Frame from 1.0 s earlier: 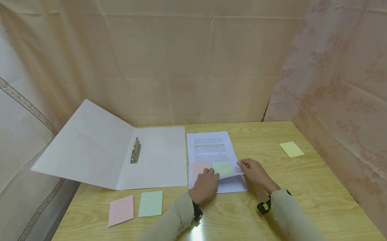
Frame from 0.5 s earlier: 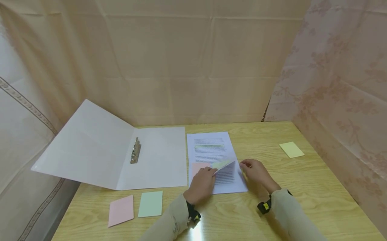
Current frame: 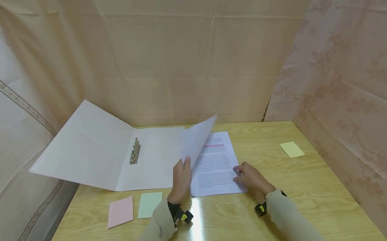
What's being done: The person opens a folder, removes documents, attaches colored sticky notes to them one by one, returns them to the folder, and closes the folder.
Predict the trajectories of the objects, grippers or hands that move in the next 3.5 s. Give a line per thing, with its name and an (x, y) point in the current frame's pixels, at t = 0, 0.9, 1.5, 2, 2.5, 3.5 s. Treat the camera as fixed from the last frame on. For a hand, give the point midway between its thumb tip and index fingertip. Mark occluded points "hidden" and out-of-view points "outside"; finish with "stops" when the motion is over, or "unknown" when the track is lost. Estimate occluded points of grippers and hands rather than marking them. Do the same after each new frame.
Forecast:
left hand: (191, 159) (137, 161) (169, 160) (188, 166) (197, 174) (197, 175)
right hand: (234, 175) (234, 175) (235, 176) (234, 176) (234, 176) (255, 154)

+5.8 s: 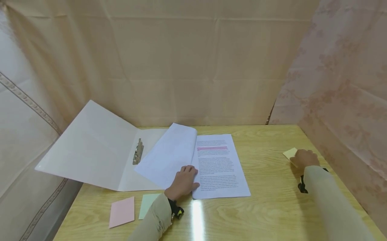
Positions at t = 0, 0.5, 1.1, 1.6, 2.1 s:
right hand: (295, 161) (295, 163) (299, 157) (294, 152) unknown

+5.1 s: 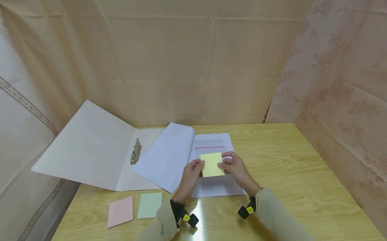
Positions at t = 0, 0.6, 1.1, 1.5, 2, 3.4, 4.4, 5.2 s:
yellow sticky note pad: (212, 165) (209, 166) (209, 166) (207, 171) (213, 175) (181, 201) (172, 207) (172, 215)
single yellow sticky note: hidden hidden hidden (209, 163) (216, 166) (239, 153) (234, 155) (232, 156)
left hand: (205, 161) (206, 162) (206, 162) (205, 159) (211, 173) (182, 195) (170, 205) (178, 192)
right hand: (220, 160) (213, 164) (208, 171) (213, 167) (221, 161) (240, 157) (238, 158) (236, 157)

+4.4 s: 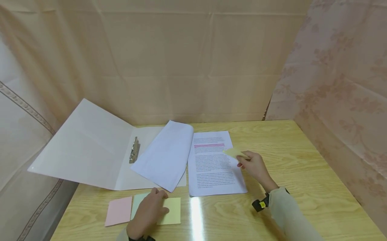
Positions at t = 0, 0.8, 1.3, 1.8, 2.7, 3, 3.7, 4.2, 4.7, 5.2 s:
yellow sticky note pad: (170, 211) (170, 221) stops
single yellow sticky note: (234, 153) (232, 155) (229, 154) (225, 156) (218, 161) (217, 163) (215, 165) (214, 168) stops
left hand: (169, 205) (178, 192) (184, 180) (193, 173) (206, 162) (209, 162) (210, 164) (208, 166) stops
right hand: (238, 156) (235, 156) (233, 156) (230, 158) (223, 164) (221, 165) (218, 168) stops

